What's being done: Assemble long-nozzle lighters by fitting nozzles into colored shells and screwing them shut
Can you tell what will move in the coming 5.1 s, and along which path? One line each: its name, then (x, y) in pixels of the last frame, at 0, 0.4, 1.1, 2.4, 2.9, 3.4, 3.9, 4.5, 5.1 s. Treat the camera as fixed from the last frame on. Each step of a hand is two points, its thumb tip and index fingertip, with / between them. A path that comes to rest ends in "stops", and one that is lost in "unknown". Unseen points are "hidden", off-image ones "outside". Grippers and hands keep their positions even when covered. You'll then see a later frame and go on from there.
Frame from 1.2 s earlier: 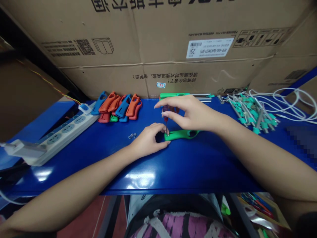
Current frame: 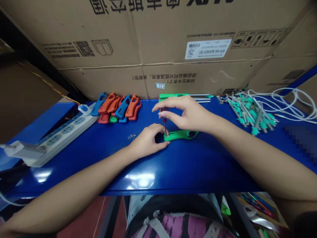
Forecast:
small red screwdriver: (165, 120) (165, 119) (167, 118) (169, 123) (165, 120) (167, 122) (167, 123) (167, 124) (169, 125)
left hand: (168, 142)/(167, 137) (168, 142)/(167, 137) (168, 143)/(167, 137) (169, 143)/(168, 137) (169, 143)/(167, 137) (170, 133)/(168, 134) stops
right hand: (161, 113)/(154, 112) (163, 112)/(153, 107) (157, 120)/(158, 117) (161, 121)/(165, 121) (164, 120)/(154, 115) (165, 119)/(154, 116) (158, 122)/(167, 119) (161, 119)/(167, 118) (161, 120)/(171, 120)

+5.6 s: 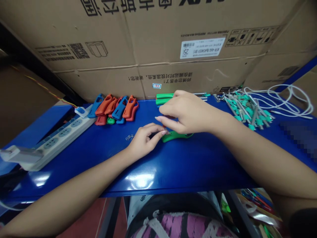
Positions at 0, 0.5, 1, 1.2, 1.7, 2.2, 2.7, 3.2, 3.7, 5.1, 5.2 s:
small red screwdriver: hidden hidden hidden (166, 118) (164, 124) (161, 124) (161, 123) (159, 124) (161, 119) (158, 120) (157, 122)
left hand: (166, 132)/(168, 134) (166, 132)/(167, 133) (166, 132)/(167, 135) (166, 132)/(169, 135) (167, 133)/(166, 134) (164, 133)/(164, 134) (162, 131)/(164, 134) (163, 131)/(161, 133) (166, 132)/(162, 133) (163, 131)/(161, 133) (163, 130)/(158, 133)
right hand: (158, 119)/(169, 122) (158, 120)/(167, 122) (158, 122)/(168, 124) (158, 123)/(168, 120) (159, 119)/(163, 119) (163, 123)/(160, 125) (158, 122)/(151, 119) (159, 123)/(145, 116) (159, 123)/(160, 123) (156, 124)/(158, 122) (158, 122)/(152, 120)

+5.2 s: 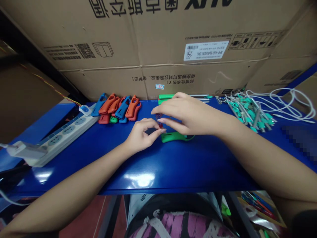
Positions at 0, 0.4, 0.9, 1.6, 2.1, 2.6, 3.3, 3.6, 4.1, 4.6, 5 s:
green long-nozzle lighter: (183, 137) (182, 137) (183, 138) (189, 139) (181, 112) (183, 109) stops
small red screwdriver: (160, 122) (161, 123) (162, 122) (203, 95) (234, 99) (222, 106) (217, 104) (223, 104) (221, 105) stops
orange shell cover half: (132, 106) (132, 106) (132, 106) (132, 106) (132, 106) (132, 106) (132, 106) (133, 105) (135, 104) (179, 117) (179, 130)
orange shell base half: hidden hidden hidden hidden hidden hidden hidden hidden hidden (177, 120) (177, 133)
left hand: (166, 130)/(161, 133) (165, 131)/(164, 135) (166, 131)/(163, 133) (169, 141)/(174, 131) (167, 117)/(167, 110) (168, 113)/(167, 108) (139, 107)/(137, 104) (134, 109)/(128, 107) (135, 109)/(129, 110) (162, 122)/(166, 117) (171, 136)/(173, 126)
right hand: (161, 122)/(156, 120) (162, 121)/(162, 122) (162, 120)/(165, 122) (204, 92)/(206, 91) (230, 96)/(230, 95) (219, 108)/(218, 106) (217, 107)/(215, 107) (223, 106)/(222, 108) (220, 108)/(221, 104) (198, 120)/(194, 113) (191, 135)/(192, 132)

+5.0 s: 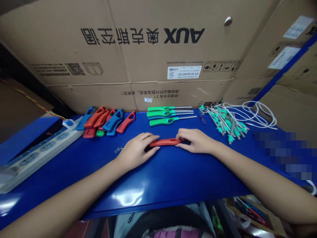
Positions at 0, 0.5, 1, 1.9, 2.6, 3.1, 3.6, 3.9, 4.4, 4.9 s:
orange shell cover half: (164, 141) (164, 143) (164, 144) (165, 140) (166, 138) (156, 136) stops
orange shell base half: (164, 144) (164, 146) (164, 147) (165, 146) (171, 152) (166, 149) (162, 148) (161, 148) (161, 147) (157, 147)
metal nozzle with teal collar and wires: hidden hidden hidden hidden hidden hidden (217, 114) (219, 111) (216, 114) (205, 115)
left hand: (158, 148)/(160, 138) (159, 148)/(159, 139) (159, 149)/(160, 141) (158, 148)/(158, 142) (167, 159)/(165, 146) (160, 154)/(158, 150) (155, 153)/(154, 149) (154, 153)/(153, 148) (154, 152)/(154, 148) (150, 152)/(150, 147)
right hand: (178, 146)/(179, 143) (179, 149)/(180, 145) (178, 151)/(182, 147) (179, 136)/(180, 138) (196, 120)/(191, 115) (212, 121)/(216, 122) (213, 115)/(215, 114) (216, 113)/(219, 110) (212, 117)/(214, 116) (200, 115)/(200, 114)

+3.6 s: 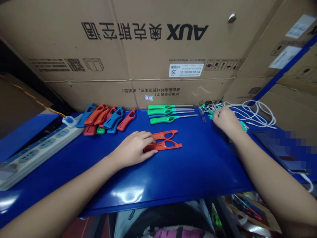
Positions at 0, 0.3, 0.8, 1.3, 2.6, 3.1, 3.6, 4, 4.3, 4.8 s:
metal nozzle with teal collar and wires: (218, 112) (219, 110) (216, 113) (206, 113) (185, 140) (183, 138) (184, 140) stops
left hand: (156, 150)/(155, 146) (155, 150)/(154, 146) (155, 150)/(155, 146) (151, 150)/(151, 145) (157, 141)/(160, 139) (156, 143)/(161, 142) (159, 149)/(162, 140) stops
right hand: (214, 114)/(215, 113) (217, 111)/(219, 109) (213, 116)/(214, 114) (201, 114)/(201, 113) (183, 142)/(183, 143) (183, 139)/(180, 140) (184, 141)/(180, 142) (182, 142)/(179, 143) (182, 142)/(180, 144) (182, 141)/(182, 144)

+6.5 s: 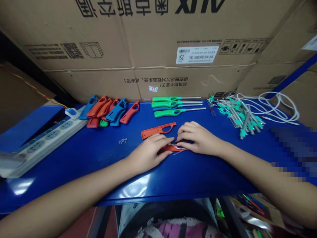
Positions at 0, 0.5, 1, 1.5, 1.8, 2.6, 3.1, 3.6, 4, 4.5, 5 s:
left hand: (171, 151)/(176, 141) (171, 152)/(176, 143) (172, 153)/(174, 146) (173, 153)/(176, 148) (174, 154)/(176, 148) (173, 154)/(175, 146) (173, 153)/(176, 148) (171, 153)/(174, 147) (172, 152)/(176, 149) (172, 153)/(174, 142) (173, 153)/(177, 146)

